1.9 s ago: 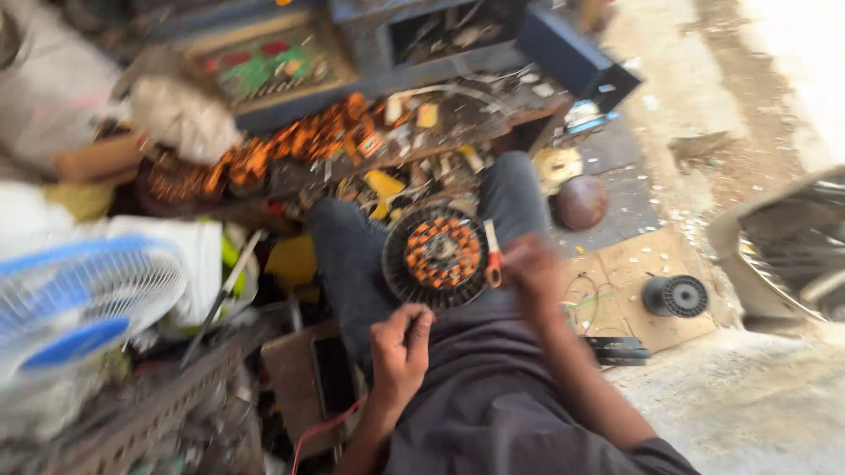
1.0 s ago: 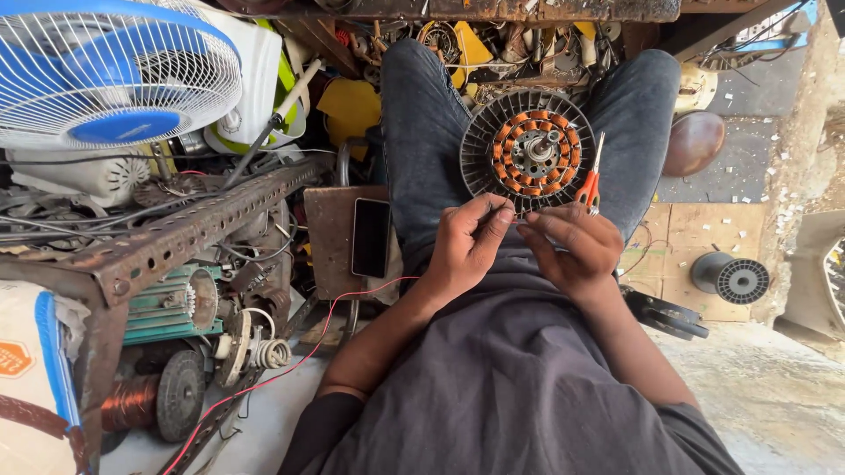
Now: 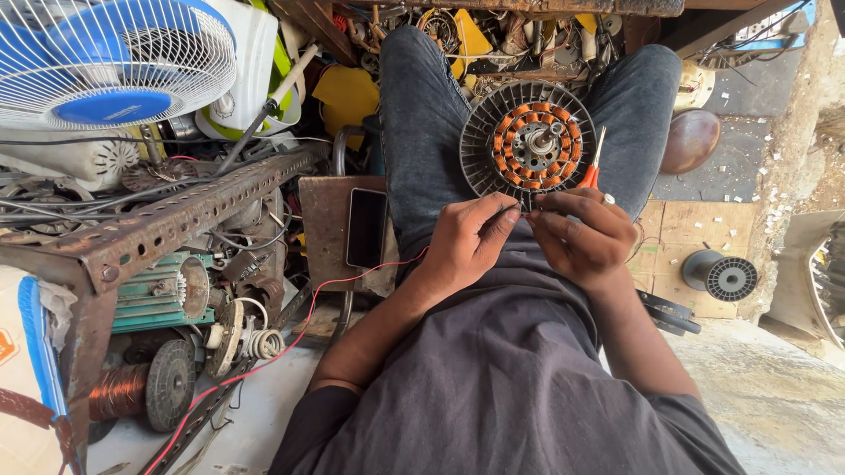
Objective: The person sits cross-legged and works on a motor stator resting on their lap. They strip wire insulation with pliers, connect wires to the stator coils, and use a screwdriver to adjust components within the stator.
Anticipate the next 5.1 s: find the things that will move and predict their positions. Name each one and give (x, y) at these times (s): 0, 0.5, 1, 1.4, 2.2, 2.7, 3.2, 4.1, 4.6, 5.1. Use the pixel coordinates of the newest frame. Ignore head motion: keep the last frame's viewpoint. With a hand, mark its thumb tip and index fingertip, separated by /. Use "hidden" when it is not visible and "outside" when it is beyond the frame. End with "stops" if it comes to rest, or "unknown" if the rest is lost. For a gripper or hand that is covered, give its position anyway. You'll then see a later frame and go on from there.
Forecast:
long red and black lead wire: (327, 282) (319, 288) (329, 290) (327, 272) (327, 259) (312, 223) (307, 172) (396, 184) (417, 211) (408, 218)
left hand: (516, 210)/(517, 207) (516, 220)/(521, 215) (521, 239)/(519, 237) (522, 233)/(518, 232) (532, 231)/(534, 221) (522, 143)/(507, 140) (558, 87)/(545, 93) (555, 163)/(557, 156) (543, 183)/(540, 174) (518, 180)/(513, 171)
right hand: (528, 214)/(538, 214) (525, 226)/(529, 220) (541, 240)/(542, 231) (542, 242)/(544, 218) (546, 223)/(545, 221) (585, 198)/(583, 204) (568, 145)/(573, 124) (582, 125)/(598, 136) (623, 109)/(637, 107) (573, 113)/(585, 111)

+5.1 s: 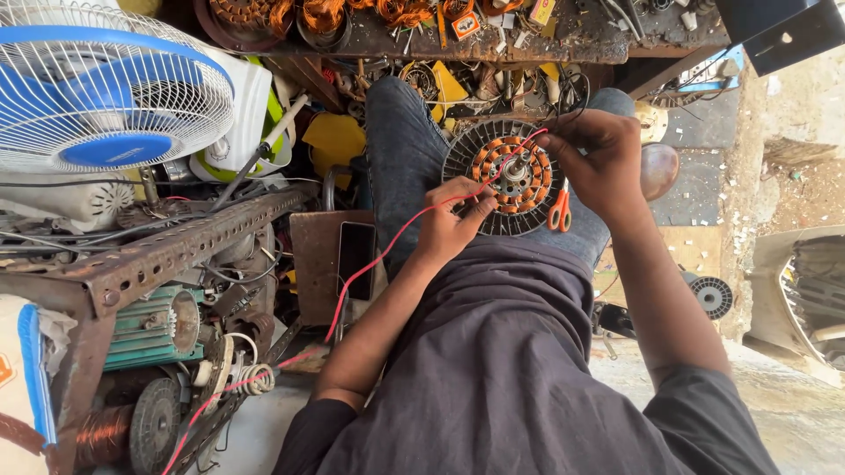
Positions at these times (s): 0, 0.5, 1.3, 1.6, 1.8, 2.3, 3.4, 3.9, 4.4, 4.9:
orange-handled scissors: (561, 206) (561, 206) (561, 206) (561, 206) (561, 206) (561, 206) (561, 206) (575, 189) (608, 207) (595, 197)
long red and black lead wire: (396, 239) (390, 216) (394, 223) (396, 225) (391, 228) (394, 242) (386, 247) (376, 192) (383, 194) (395, 197)
left hand: (496, 200)/(491, 192) (490, 206)/(488, 199) (487, 207)/(483, 200) (486, 208)/(482, 201) (484, 208)/(481, 201) (483, 209)/(481, 202) (527, 165)/(527, 145) (516, 133)/(520, 136) (517, 133)/(522, 133) (518, 129)/(524, 129)
right hand: (540, 137)/(550, 135) (533, 132)/(547, 136) (533, 128)/(542, 128) (533, 125)/(541, 125) (536, 128)/(541, 126) (536, 132)/(541, 132) (565, 182)/(574, 158) (557, 215)/(572, 195) (589, 248)/(594, 220) (562, 226)/(576, 219)

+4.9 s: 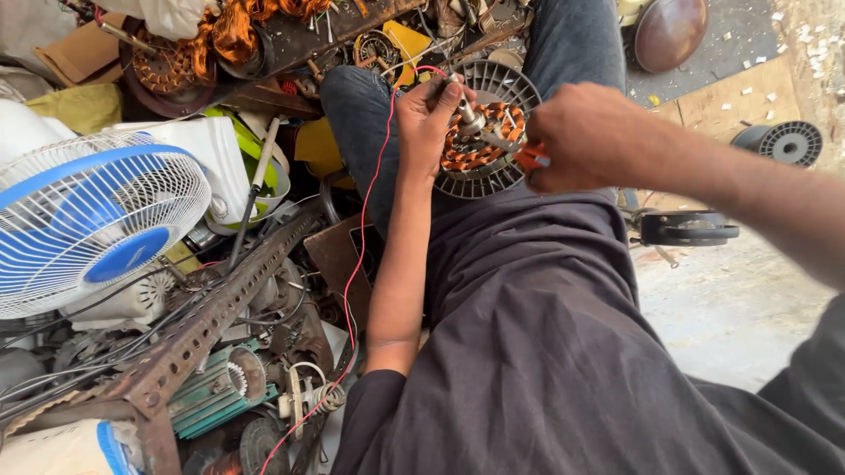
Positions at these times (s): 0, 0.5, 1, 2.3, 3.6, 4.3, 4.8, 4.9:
copper-wound motor stator with shaft: (478, 135) (474, 135) (469, 134) (484, 128) (478, 120) stops
orange-handled scissors: (518, 150) (510, 146) (506, 168) (526, 134) hidden hidden hidden hidden
long red and black lead wire: (366, 205) (359, 219) (351, 225) (385, 236) (397, 228) (393, 228) stops
left hand: (458, 86)/(467, 81) (457, 86)/(466, 82) (455, 84)/(463, 81) (478, 87)/(481, 79) (477, 68)/(484, 69) stops
right hand: (534, 173)/(549, 157) (534, 169)/(549, 153) (522, 170)/(533, 149) (540, 150)/(547, 132) (538, 164)/(550, 160) (542, 173)/(548, 163) (525, 177)/(521, 160) (526, 177)/(522, 161)

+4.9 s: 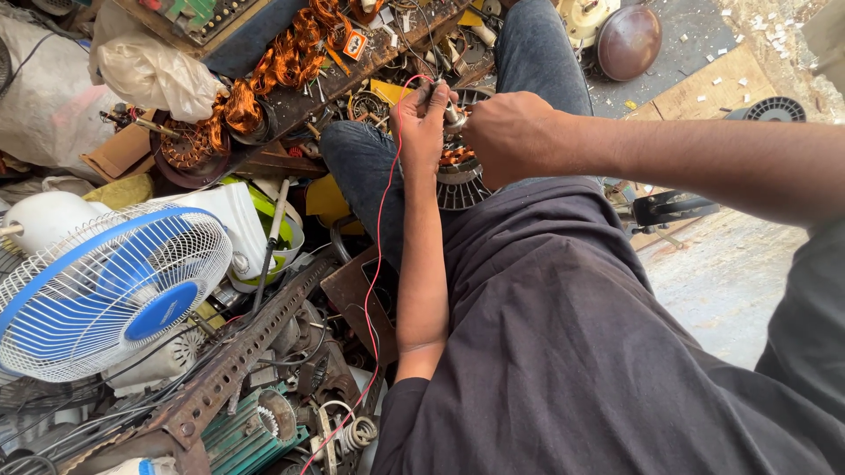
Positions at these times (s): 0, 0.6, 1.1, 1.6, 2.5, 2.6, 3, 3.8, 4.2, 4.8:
copper-wound motor stator with shaft: (456, 133) (458, 134) (462, 141) (466, 144) (455, 139) (455, 139) (455, 139) (427, 113) (437, 111) (443, 106)
orange-handled scissors: hidden (497, 163) (495, 121) (500, 126) (494, 150) (497, 148) (528, 114) hidden hidden hidden
long red and black lead wire: (379, 222) (374, 223) (370, 224) (366, 228) (375, 251) (380, 261) (380, 261) (452, 195) (461, 193) (450, 213)
left hand: (444, 83)/(453, 88) (440, 85)/(449, 88) (438, 95)/(446, 92) (443, 108)/(449, 99) (473, 181)/(457, 165) (491, 200)/(480, 184) (451, 120)/(458, 102) (441, 94)/(437, 90) (437, 99)/(438, 89) (433, 88)/(443, 86)
right hand: (501, 167)/(496, 155) (499, 155)/(511, 143) (513, 128)/(519, 124) (523, 130)/(518, 131) (512, 156)/(517, 150) (513, 159)/(518, 149) (531, 142)/(534, 115) (483, 125)/(492, 113) (512, 125)/(523, 95) (509, 129)/(515, 95)

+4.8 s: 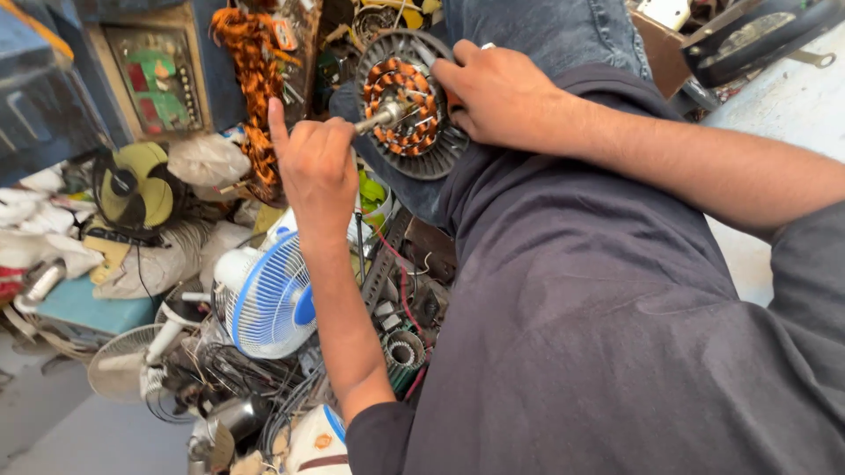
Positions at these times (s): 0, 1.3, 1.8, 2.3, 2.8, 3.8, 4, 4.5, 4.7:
copper-wound motor stator with shaft: (399, 108) (444, 126) (438, 126) (436, 128) (421, 116) (432, 104) (440, 93) (457, 74) (457, 74)
orange-handled scissors: hidden (533, 126) (533, 126) (533, 126) (487, 101) (492, 69) (493, 99) (486, 111) (480, 102)
long red and black lead wire: (399, 261) (408, 291) (414, 279) (416, 291) (402, 233) (425, 213) (431, 201) (446, 184) (446, 184)
left hand: (344, 137)/(348, 135) (391, 139)/(387, 131) (385, 140)/(388, 129) (399, 133)/(399, 128) (324, 169)/(310, 156) (388, 160)/(369, 148) (400, 173)/(369, 153) (331, 189)/(318, 181) (371, 189)/(334, 179)
right hand: (457, 116)/(443, 77) (461, 130)/(461, 112) (457, 132)/(457, 114) (463, 138)/(463, 116) (489, 106)/(497, 79) (531, 60)/(517, 41) (519, 77)/(511, 63) (492, 102)/(488, 88) (487, 96)/(481, 82)

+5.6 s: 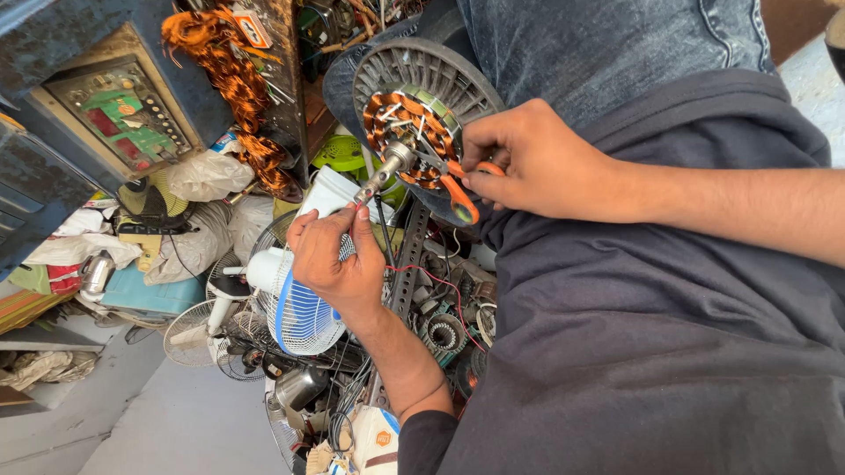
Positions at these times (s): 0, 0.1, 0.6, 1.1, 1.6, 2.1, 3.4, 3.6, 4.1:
copper-wound motor stator with shaft: (408, 140) (407, 139) (418, 138) (416, 136) (364, 173) (369, 196) (398, 183) (399, 206) (422, 193)
orange-handled scissors: (453, 175) (452, 175) (450, 186) (464, 178) (496, 140) hidden (562, 137) stops
long red and black lead wire: (409, 268) (410, 267) (413, 266) (417, 266) (372, 334) (367, 346) (418, 382) (421, 394) (457, 285)
left hand: (360, 204)/(354, 212) (359, 205)/(353, 211) (372, 203)/(361, 206) (368, 208)/(356, 209) (342, 222)/(330, 225) (347, 246)/(328, 239) (356, 209)/(360, 212) (339, 225)/(347, 226) (458, 245)/(439, 224)
right hand: (470, 179)/(473, 169) (470, 183)/(473, 171) (470, 206)/(467, 193) (473, 202)/(482, 185) (471, 172)/(479, 162) (417, 193)/(381, 172) (427, 178)/(409, 164) (417, 181)/(398, 171) (418, 165)/(406, 159)

